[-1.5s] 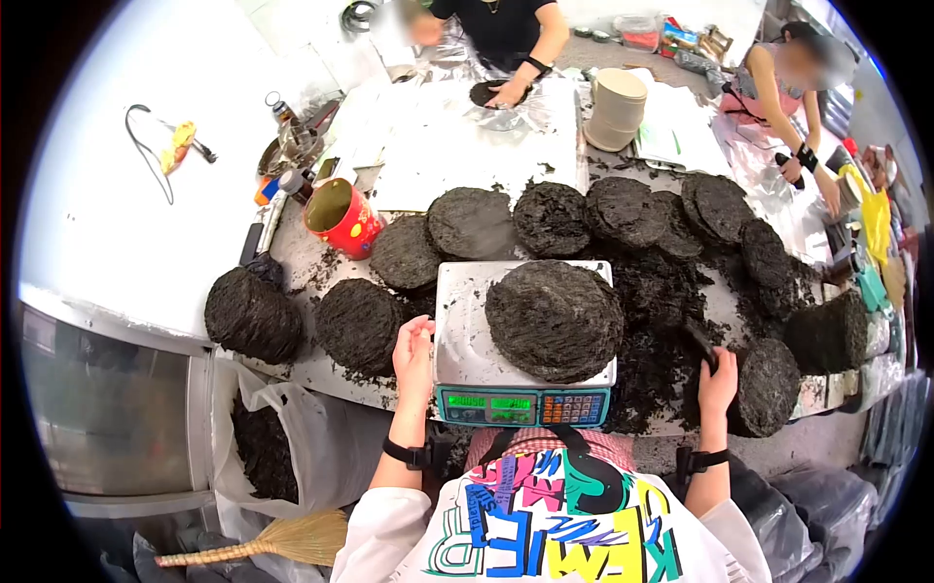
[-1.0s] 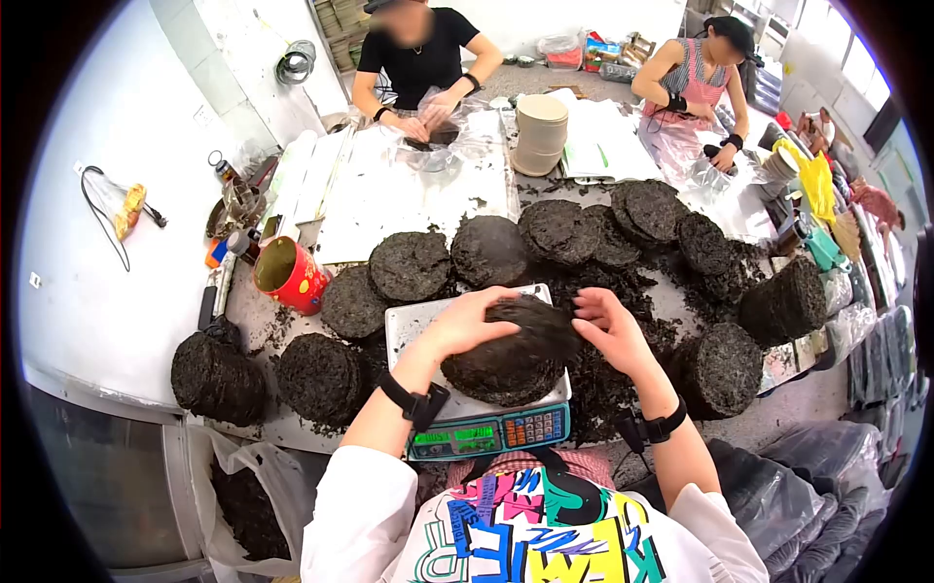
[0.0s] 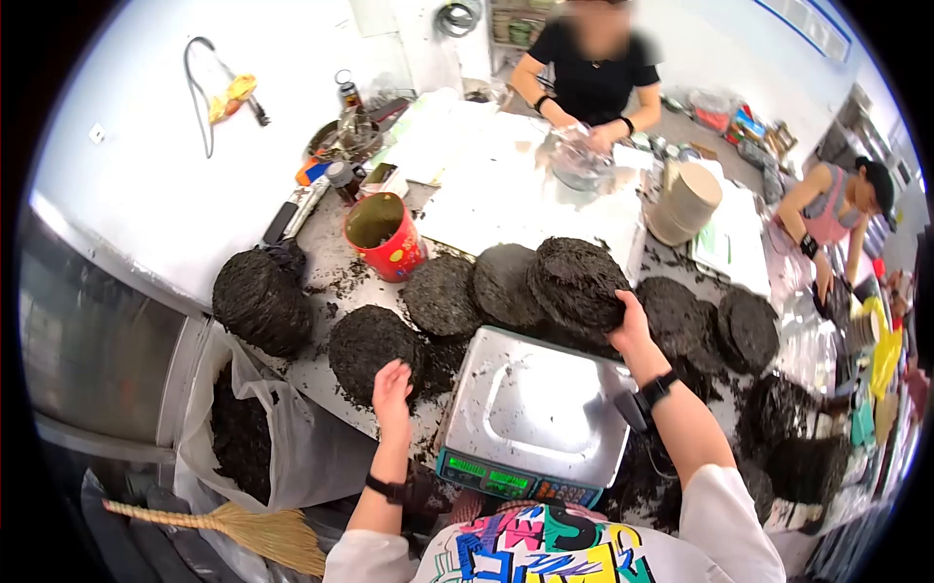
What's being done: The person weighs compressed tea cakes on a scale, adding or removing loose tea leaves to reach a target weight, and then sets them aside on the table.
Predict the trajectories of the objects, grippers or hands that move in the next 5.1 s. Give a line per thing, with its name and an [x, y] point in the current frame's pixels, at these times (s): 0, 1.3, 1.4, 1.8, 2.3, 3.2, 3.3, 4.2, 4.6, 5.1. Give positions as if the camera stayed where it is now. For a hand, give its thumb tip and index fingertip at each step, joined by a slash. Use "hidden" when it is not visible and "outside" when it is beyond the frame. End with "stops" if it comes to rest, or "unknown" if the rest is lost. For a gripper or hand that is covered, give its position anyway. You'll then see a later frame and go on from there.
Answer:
dark round tea cake: [374, 351] [490, 379] [531, 397] [551, 404] [571, 416] hidden hidden hidden hidden hidden
dark round tea cake: hidden [736, 510] [741, 514] [637, 457] [661, 429] [585, 420] [585, 420] [596, 418] [585, 422] [783, 385]
left hand: [404, 376]/[400, 363] [450, 378]/[444, 364] [497, 395]/[472, 376] [530, 422]/[514, 389] [409, 399]/[405, 370] [437, 407]/[441, 394] [445, 398]/[450, 383] [596, 438]/[602, 406] [549, 406]/[532, 369] [582, 372]/[584, 344]
right hand: [617, 294]/[606, 289] [740, 531]/[751, 541] [745, 532]/[757, 539] [675, 483]/[684, 465] [681, 454]/[675, 442] [578, 521]/[572, 515] [604, 501]/[599, 499] [646, 416]/[642, 410] [671, 463]/[667, 461] [775, 410]/[770, 401]

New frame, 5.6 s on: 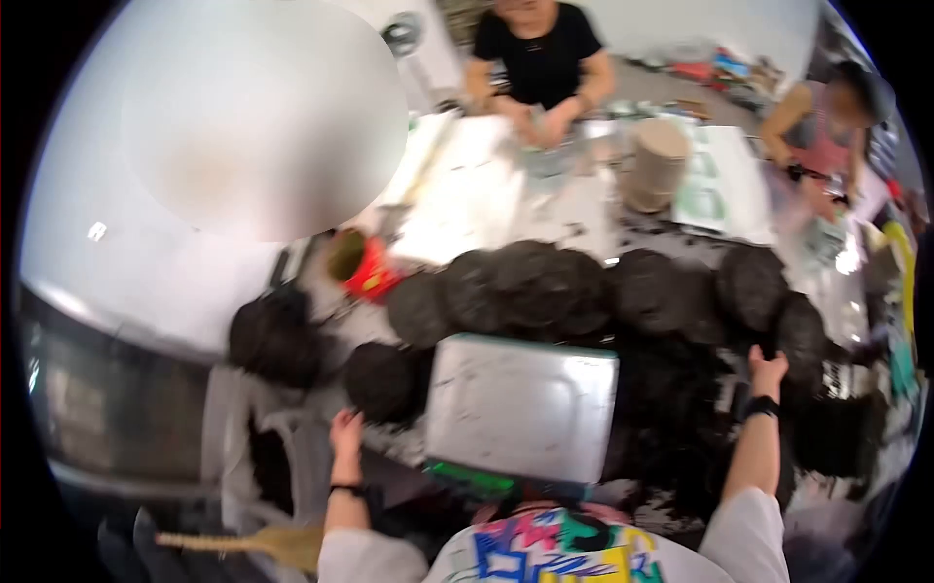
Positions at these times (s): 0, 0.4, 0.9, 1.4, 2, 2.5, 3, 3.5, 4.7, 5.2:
dark round tea cake: [382, 380] [379, 381] [374, 376] [389, 376] [472, 398] [510, 392] [510, 392] [510, 392] hidden hidden
dark round tea cake: [758, 496] [758, 496] [758, 489] [754, 501] [634, 445] [541, 423] [541, 423] [545, 424] [636, 404] [727, 291]
left hand: [359, 413]/[347, 411] [371, 397]/[347, 401] [352, 391]/[356, 390] [368, 397]/[351, 397] [431, 418]/[419, 395] [402, 451]/[397, 438] [403, 423]/[400, 407] [480, 465]/[483, 457] [562, 433]/[559, 390] [364, 397]/[346, 395]
right hand: [767, 342]/[762, 338] [705, 439]/[706, 420] [765, 502]/[780, 502] [757, 517]/[784, 529] [665, 488]/[687, 465] [689, 457]/[689, 451] [682, 487]/[685, 487] [599, 456]/[617, 436] [668, 426]/[670, 412] [713, 337]/[698, 347]

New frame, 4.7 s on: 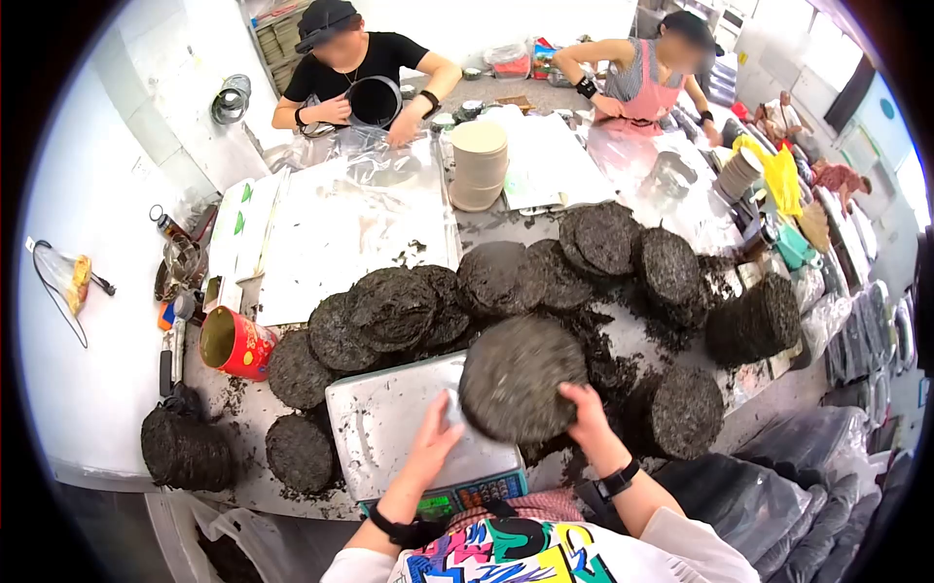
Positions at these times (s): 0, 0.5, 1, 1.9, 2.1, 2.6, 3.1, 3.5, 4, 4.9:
dark round tea cake: [522, 379] [574, 251] stops
dark round tea cake: [299, 452] [299, 452] [300, 451] [415, 449] [426, 439] hidden hidden hidden hidden hidden
dark round tea cake: [686, 412] [686, 412] [691, 399] [697, 411] [642, 407] [426, 421] [426, 421] [479, 415] [288, 342] [286, 347]
dark round tea cake: hidden hidden hidden hidden hidden [309, 460] [309, 460] [309, 460] [309, 460] [212, 454]
left hand: [462, 428]/[444, 392] [283, 470]/[267, 475] [300, 472]/[283, 485] [395, 468]/[352, 444] [455, 491]/[438, 447] [318, 497]/[313, 486] [297, 459]/[292, 442] [442, 430]/[406, 403] [280, 371]/[277, 369] unknown
right hand: [563, 386]/[560, 374] [575, 294]/[567, 310] [706, 402]/[725, 398] [725, 416]/[731, 404] [680, 417]/[679, 407] [548, 472]/[546, 470] [564, 425]/[564, 425] [533, 411]/[525, 391] [509, 437]/[507, 418] unknown

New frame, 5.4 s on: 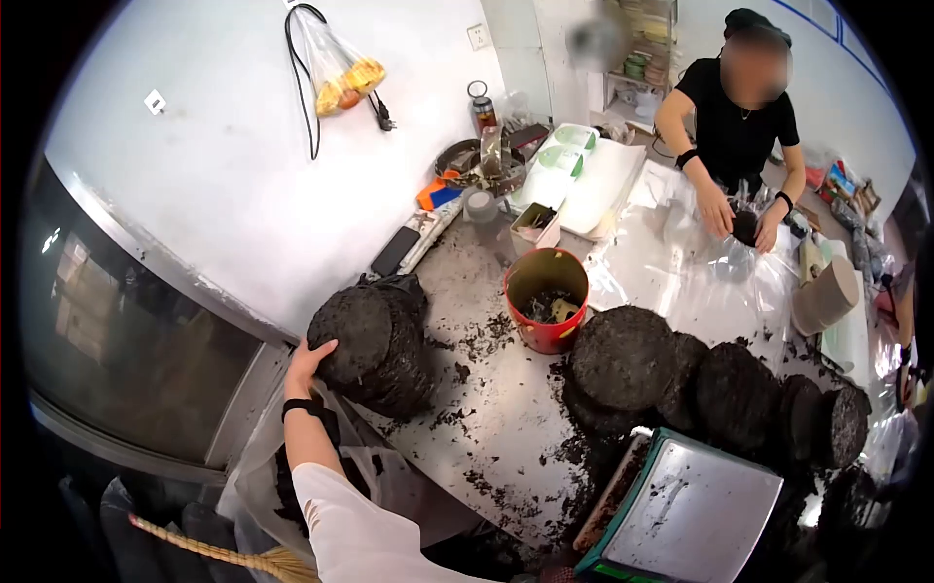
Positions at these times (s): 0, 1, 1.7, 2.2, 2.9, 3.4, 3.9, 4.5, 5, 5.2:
dark round tea cake: [352, 334] [472, 429] [713, 515] hidden hidden hidden hidden hidden hidden hidden
tall stack of tea cakes: [378, 357] [528, 465] stops
dark round tea cake: hidden outside hidden [728, 534] [728, 534] [724, 519] [757, 531] [783, 393] stops
dark round tea cake: hidden hidden [485, 431] [485, 431] [485, 431] [485, 431] [485, 431] [485, 431] [501, 429] [520, 443]
left hand: [335, 345]/[321, 335] [451, 464]/[456, 447] [705, 531]/[693, 499] [634, 553]/[631, 528] [718, 511]/[718, 491] [708, 530]/[699, 503] [735, 529]/[738, 503] [585, 514]/[578, 490] [482, 450]/[448, 437] [498, 467]/[461, 454]

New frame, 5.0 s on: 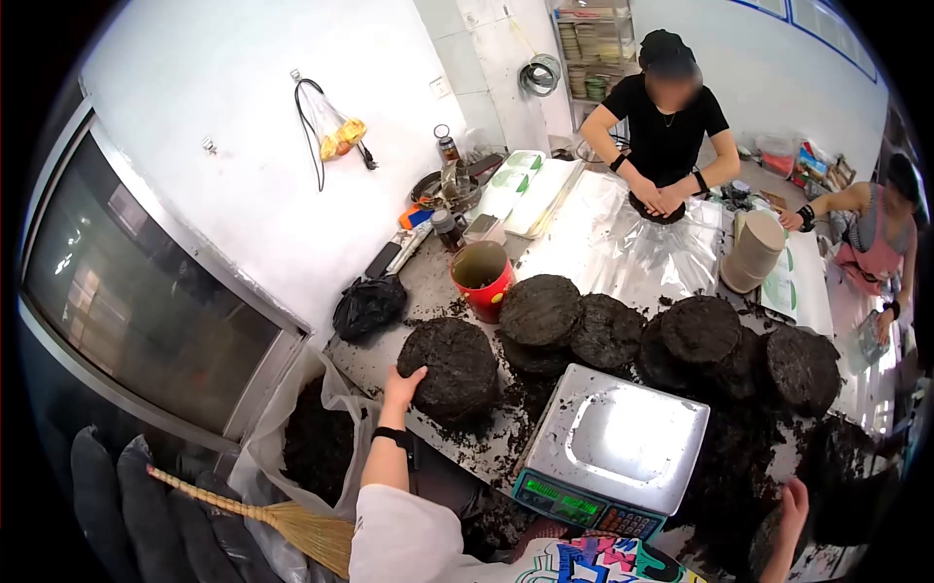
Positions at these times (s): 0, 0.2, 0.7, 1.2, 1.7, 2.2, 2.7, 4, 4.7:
dark round tea cake: [445, 363] [455, 368] [415, 349] [639, 440] [643, 430] [644, 443] [644, 443] [644, 443] hidden
dark round tea cake: [780, 539] [780, 539] [787, 527] [789, 531] [666, 479] hidden hidden hidden hidden
dark round tea cake: hidden hidden hidden hidden [784, 533] [784, 533] [784, 533] [790, 517] [656, 443]
left hand: [425, 368]/[406, 366] [433, 375]/[410, 370] [397, 369]/[404, 370] [612, 434]/[596, 403] [617, 427]/[609, 405] [423, 386]/[400, 379] [503, 423]/[486, 397] [522, 417]/[517, 395] [515, 443]/[512, 426]
right hand: [788, 494]/[795, 482] [786, 553]/[795, 554] [783, 550]/[794, 561] [785, 553]/[801, 557] [778, 525]/[791, 514] [709, 529]/[730, 520] [718, 482]/[739, 480] [789, 541]/[803, 541] [733, 488]/[738, 478]

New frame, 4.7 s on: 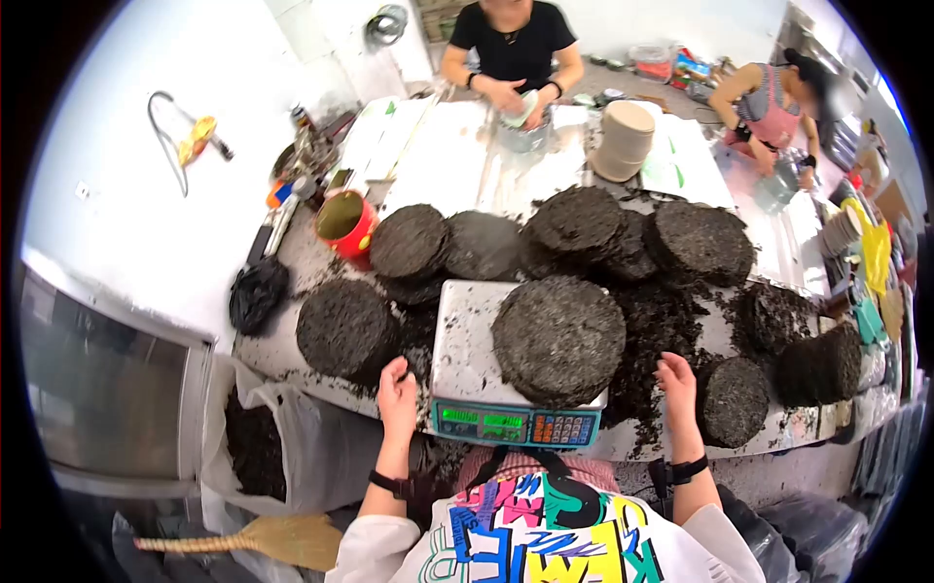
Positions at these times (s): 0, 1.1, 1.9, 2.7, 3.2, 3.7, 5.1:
dark round tea cake: [559, 338] [567, 351] [709, 308] [647, 226] stops
dark round tea cake: [343, 326] [343, 326] [343, 326] [343, 326] [339, 324] [326, 318] [504, 340]
dark round tea cake: [734, 401] [734, 401] [734, 401] [734, 401] [734, 396] [756, 387] [634, 359]
left hand: [409, 374]/[402, 358] [587, 346]/[595, 313] [615, 327]/[604, 287] [310, 346]/[283, 352] [321, 343]/[297, 352] [292, 343]/[289, 346] [345, 338]/[348, 314]
right hand: [660, 365]/[663, 355] [611, 361]/[612, 348] [728, 333]/[723, 324] [675, 269]/[660, 272] [743, 409]/[765, 415] [770, 409]/[764, 405] [660, 372]/[652, 363]

